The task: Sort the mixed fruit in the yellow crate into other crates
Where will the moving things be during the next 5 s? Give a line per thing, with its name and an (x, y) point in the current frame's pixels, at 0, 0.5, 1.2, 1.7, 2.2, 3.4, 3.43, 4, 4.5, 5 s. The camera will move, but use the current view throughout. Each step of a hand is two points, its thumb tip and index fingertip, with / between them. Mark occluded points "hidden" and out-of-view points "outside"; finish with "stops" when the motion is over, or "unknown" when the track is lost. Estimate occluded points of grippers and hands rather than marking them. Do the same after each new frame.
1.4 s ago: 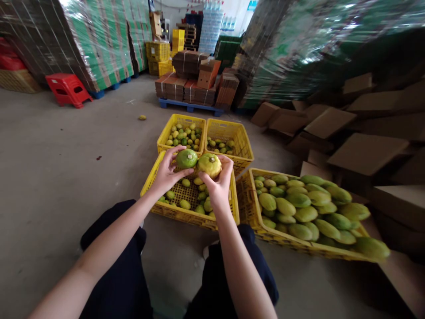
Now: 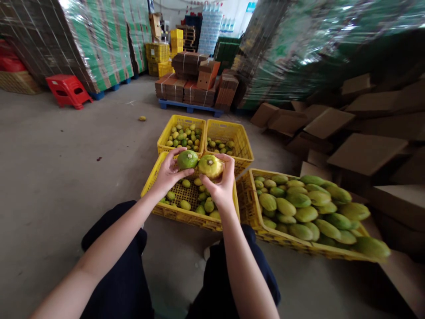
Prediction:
smooth green lemon: (187, 160) (186, 162) (183, 170) (184, 168) (175, 170) (174, 169) (174, 168) stops
wrinkled yellow lemon: (211, 166) (210, 169) (205, 173) (203, 173) (200, 175) (203, 175) stops
left hand: (196, 171)/(186, 150) (194, 173)/(183, 154) (181, 154)/(192, 171) (187, 155)/(188, 157) (176, 154)/(179, 159) (170, 155)/(172, 155) (170, 154)/(171, 155) (174, 153)/(179, 153) (172, 154)/(176, 152) (168, 155)/(173, 152)
right hand: (201, 174)/(216, 158) (201, 177)/(215, 162) (210, 157)/(197, 165) (203, 158)/(198, 166) (204, 158)/(198, 163) (210, 162)/(203, 163) (210, 162)/(203, 163) (209, 162)/(204, 164) (210, 163)/(203, 163) (213, 161)/(205, 162)

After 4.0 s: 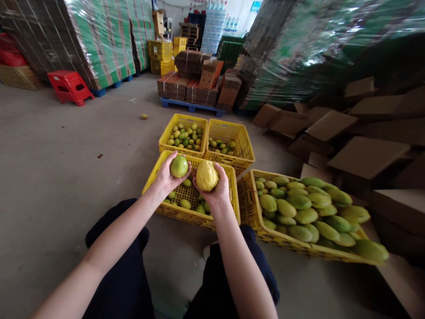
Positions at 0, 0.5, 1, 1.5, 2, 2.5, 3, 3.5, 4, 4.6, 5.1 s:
smooth green lemon: (179, 167) (177, 165) (177, 164) (175, 164) (175, 172) (175, 175) (182, 166) (196, 252) (195, 136) hidden hidden
wrinkled yellow lemon: (207, 175) (207, 174) (208, 174) (216, 172) (206, 183) (208, 187) (209, 175) (238, 179) (256, 186) (218, 204) (212, 189)
left hand: (177, 152)/(181, 153) (175, 154)/(179, 151) (171, 154)/(176, 152) (171, 152)/(176, 149) (177, 151)/(178, 161) (178, 156)/(179, 167) (177, 161)/(187, 160) (210, 254)/(205, 249) (189, 144)/(188, 150) unknown
right hand: (212, 162)/(207, 164) (213, 163)/(206, 163) (216, 161)/(208, 162) (226, 164)/(215, 160) (211, 168)/(202, 169) (215, 169)/(206, 173) (216, 172)/(208, 166) (249, 176)/(238, 170) (269, 183)/(257, 175) (221, 196)/(218, 197) (225, 173)/(220, 175)

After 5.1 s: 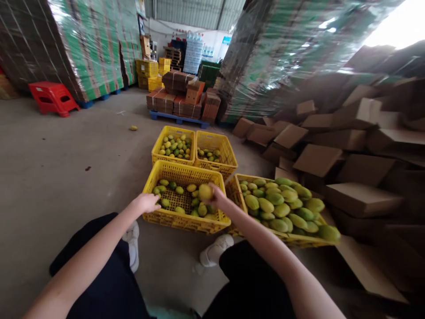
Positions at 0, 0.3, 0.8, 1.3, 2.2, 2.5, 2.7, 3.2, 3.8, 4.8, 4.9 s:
wrinkled yellow lemon: (206, 192) (210, 149) hidden hidden hidden hidden hidden hidden hidden hidden hidden
large ridged green lemon: hidden hidden hidden hidden hidden (168, 184) (176, 185) (163, 201) (144, 202) (176, 189) (182, 187)
left hand: (160, 206)/(158, 202) (160, 206)/(158, 203) (163, 209)/(160, 204) (157, 218)/(154, 215) (167, 193)/(165, 190) (172, 191)/(171, 183) (178, 183)/(175, 181) (162, 184)/(171, 194) (141, 192)/(149, 191) (172, 175)/(184, 177) (179, 171)/(188, 173)
right hand: (216, 178)/(211, 180) (219, 171)/(216, 170) (218, 192)/(214, 192) (201, 217)/(200, 216) (227, 238)/(219, 219) (221, 236)/(216, 224) (220, 237)/(212, 225) (212, 236)/(207, 224) (185, 206)/(186, 204) (201, 192)/(204, 180) (203, 192)/(203, 180)

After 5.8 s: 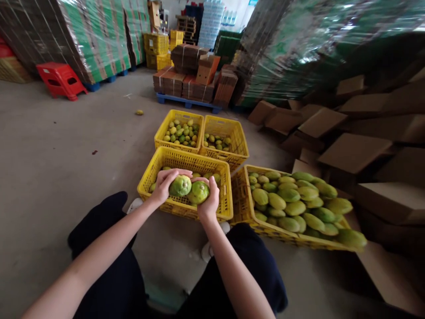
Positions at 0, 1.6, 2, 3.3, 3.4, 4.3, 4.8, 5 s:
large ridged green lemon: (180, 185) (177, 183) (175, 182) (169, 188) (170, 189) (193, 180) (190, 182) (187, 183)
bumpy yellow-green lemon: (199, 191) (197, 183) hidden (181, 174) (176, 172) (176, 174) (173, 176) (171, 178)
left hand: (178, 170)/(190, 176) (175, 171)/(180, 171) (175, 166)/(178, 171) (168, 169)/(172, 169) (166, 167)/(172, 167) (171, 160)/(181, 166) (171, 164)/(177, 170) (169, 166)/(172, 172)
right hand: (213, 177)/(193, 185) (201, 170)/(197, 175) unknown

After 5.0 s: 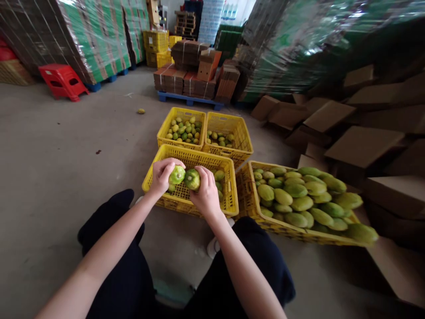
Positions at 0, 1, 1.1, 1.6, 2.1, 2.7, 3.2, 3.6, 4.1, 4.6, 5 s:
large ridged green lemon: (192, 179) (196, 178) (197, 178) (207, 165) (209, 165) (206, 163) (205, 169) (206, 170) (207, 168) (202, 172) (203, 175)
bumpy yellow-green lemon: (177, 175) (175, 167) (175, 169) (181, 157) (189, 161) (185, 155) (184, 159) (187, 159) (187, 162) (184, 164) (185, 166)
left hand: (174, 162)/(177, 168) (172, 166)/(181, 161) (172, 167)/(180, 162) (190, 164)/(177, 149) (196, 172)/(188, 151) (180, 155)/(179, 150) (191, 162)/(189, 153) (188, 160)/(186, 157) (179, 154)/(187, 151) (182, 154)/(183, 159) (180, 157)/(184, 153)
right hand: (195, 189)/(191, 167) (197, 166)/(196, 169) (197, 165)/(197, 170) (203, 172)/(211, 153) (205, 173)/(213, 152) (200, 175)/(212, 158) (194, 172)/(200, 167) (200, 169)/(208, 168) (214, 163)/(212, 166) (203, 165)/(202, 164) (212, 164)/(207, 166)

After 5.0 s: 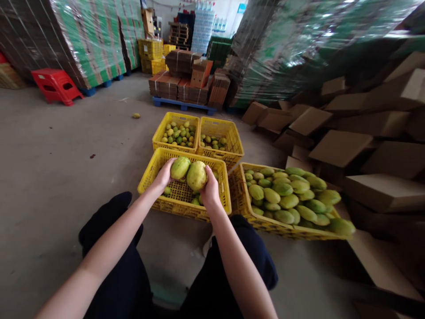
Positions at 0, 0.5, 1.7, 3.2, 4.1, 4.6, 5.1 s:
large ridged green lemon: (197, 175) (196, 178) (196, 173) (197, 173) (204, 166) (205, 167) (196, 178)
left hand: (175, 159)/(178, 156) (174, 159)/(178, 159) (172, 156)/(182, 181) (177, 158)/(182, 175) (185, 171)/(177, 155) (187, 177)/(182, 153) (176, 156)/(179, 162)
right hand: (205, 165)/(200, 168) (202, 163)/(197, 168) (201, 161)/(192, 169) (201, 162)/(195, 170) (200, 174)/(209, 156) (196, 178)/(208, 156) (200, 164)/(195, 169)

